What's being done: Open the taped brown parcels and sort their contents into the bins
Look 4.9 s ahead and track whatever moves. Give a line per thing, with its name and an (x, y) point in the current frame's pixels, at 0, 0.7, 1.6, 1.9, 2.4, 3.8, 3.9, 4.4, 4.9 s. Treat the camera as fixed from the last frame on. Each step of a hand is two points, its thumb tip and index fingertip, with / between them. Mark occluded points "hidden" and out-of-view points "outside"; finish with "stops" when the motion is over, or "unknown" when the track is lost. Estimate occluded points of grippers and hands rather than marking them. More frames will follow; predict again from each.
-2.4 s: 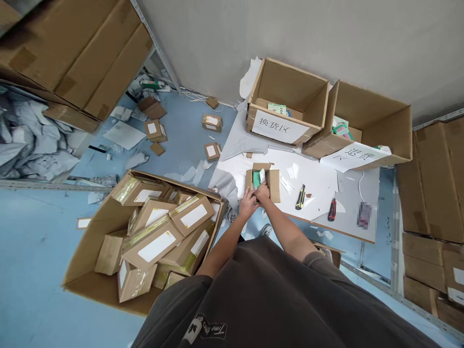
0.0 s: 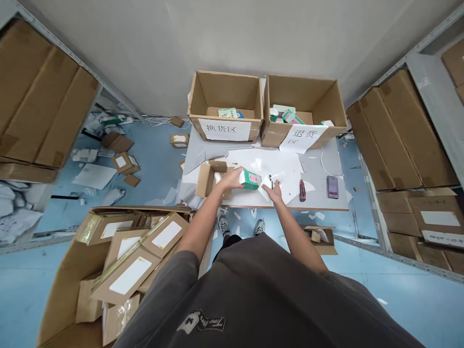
green and white product box: (250, 180) (252, 183) (255, 189) (252, 183) (253, 181) (252, 183) (250, 186) (253, 203) (253, 203)
pink tumbler: hidden hidden hidden hidden hidden (257, 168) (260, 165) (254, 158) (255, 155)
left hand: (242, 187)/(245, 173) (253, 190)/(253, 173) (255, 189)/(258, 175) (249, 187)/(252, 180) (251, 190)/(246, 186) (256, 190)/(249, 167) (257, 185)/(248, 162) (257, 178)/(246, 157) unknown
right hand: (261, 184)/(271, 179) (251, 189)/(252, 180) (253, 195)/(257, 188) (260, 190)/(267, 181) (253, 183)/(256, 173) (261, 160)/(269, 158) (262, 152)/(273, 151) (261, 154)/(265, 131) (249, 183)/(261, 155)

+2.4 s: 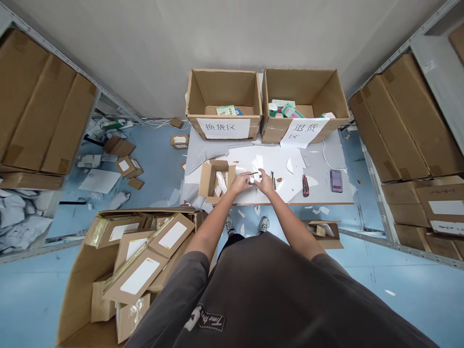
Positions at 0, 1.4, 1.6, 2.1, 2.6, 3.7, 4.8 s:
green and white product box: (254, 179) (254, 180) (253, 183) (255, 198) stops
pink tumbler: hidden (258, 166) (261, 163) (255, 155) (255, 152) (263, 148) (264, 152)
left hand: (253, 187)/(248, 184) (258, 188)/(251, 165) (259, 183)/(249, 160) (259, 175)/(246, 155) unknown
right hand: (255, 181)/(257, 171) (262, 158)/(270, 154) (263, 149)/(274, 147) (261, 151)/(264, 127) (251, 181)/(261, 152) (250, 183)/(264, 152) (249, 187)/(271, 153)

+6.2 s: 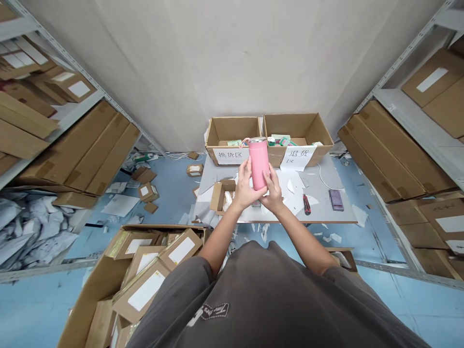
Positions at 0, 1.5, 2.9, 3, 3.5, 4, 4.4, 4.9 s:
pink tumbler: (260, 163) (257, 164) (259, 193) (259, 193) (260, 195) hidden hidden hidden
left hand: (267, 186)/(249, 156) (266, 184)/(249, 156) (259, 196)/(261, 188) (259, 198)/(261, 188) (259, 201)/(262, 191) unknown
right hand: (249, 192)/(262, 170) (257, 182)/(266, 158) (257, 201)/(259, 189) (259, 201)/(259, 190) (259, 201)/(261, 190) (260, 202)/(259, 192) (260, 201)/(260, 195) (261, 199)/(262, 192)

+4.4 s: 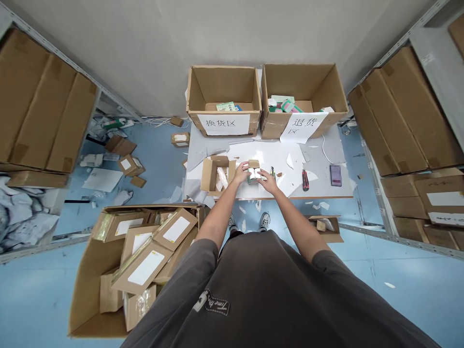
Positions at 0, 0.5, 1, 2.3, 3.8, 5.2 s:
brown cardboard parcel with white padding: (218, 176) (218, 176) (218, 176) (218, 176) (218, 176) (351, 228)
green and white product box: (254, 174) (255, 175) (255, 174) (305, 88) (321, 99) (321, 99)
left hand: (251, 173)/(249, 163) (248, 176)/(252, 173) (252, 180)/(254, 175) (307, 90)/(315, 76) (215, 153)/(214, 138) (353, 244)/(355, 247)
right hand: (257, 179)/(256, 173) (258, 179)/(258, 170) (259, 178)/(256, 175) (308, 93)/(311, 74) (231, 146)/(228, 131) (364, 261)/(364, 259)

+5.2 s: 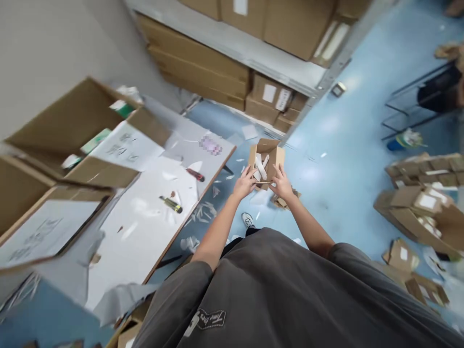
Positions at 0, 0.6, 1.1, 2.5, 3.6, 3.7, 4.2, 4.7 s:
brown cardboard parcel with white padding: (265, 162) (281, 189) stops
flat brown parcel with yellowish tape and white label: outside outside outside outside (122, 253) (135, 246) (141, 245) (136, 243)
left hand: (253, 185)/(257, 185) (257, 172)/(258, 158) (169, 228)/(148, 219) outside (141, 257)/(122, 267) (151, 249)/(135, 258) (151, 267)/(136, 256) (159, 253)/(144, 248)
right hand: (270, 185)/(269, 184) (290, 169)/(291, 157) (197, 189)/(181, 179) outside (142, 237)/(126, 232) (152, 235)/(137, 230) (166, 255)/(154, 247) unknown

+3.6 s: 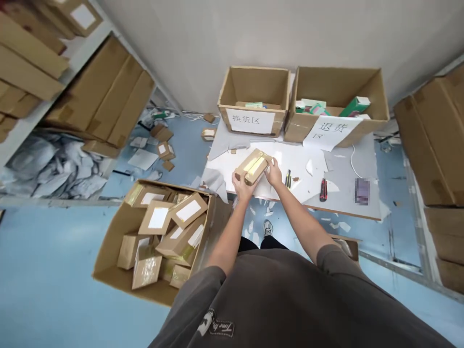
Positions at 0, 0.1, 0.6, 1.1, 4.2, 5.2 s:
left hand: (255, 182)/(246, 173) (258, 185)/(249, 176) (244, 189)/(249, 175) (254, 190)/(254, 177) unknown
right hand: (265, 174)/(265, 161) (266, 178)/(265, 165) (254, 196)/(256, 183) unknown

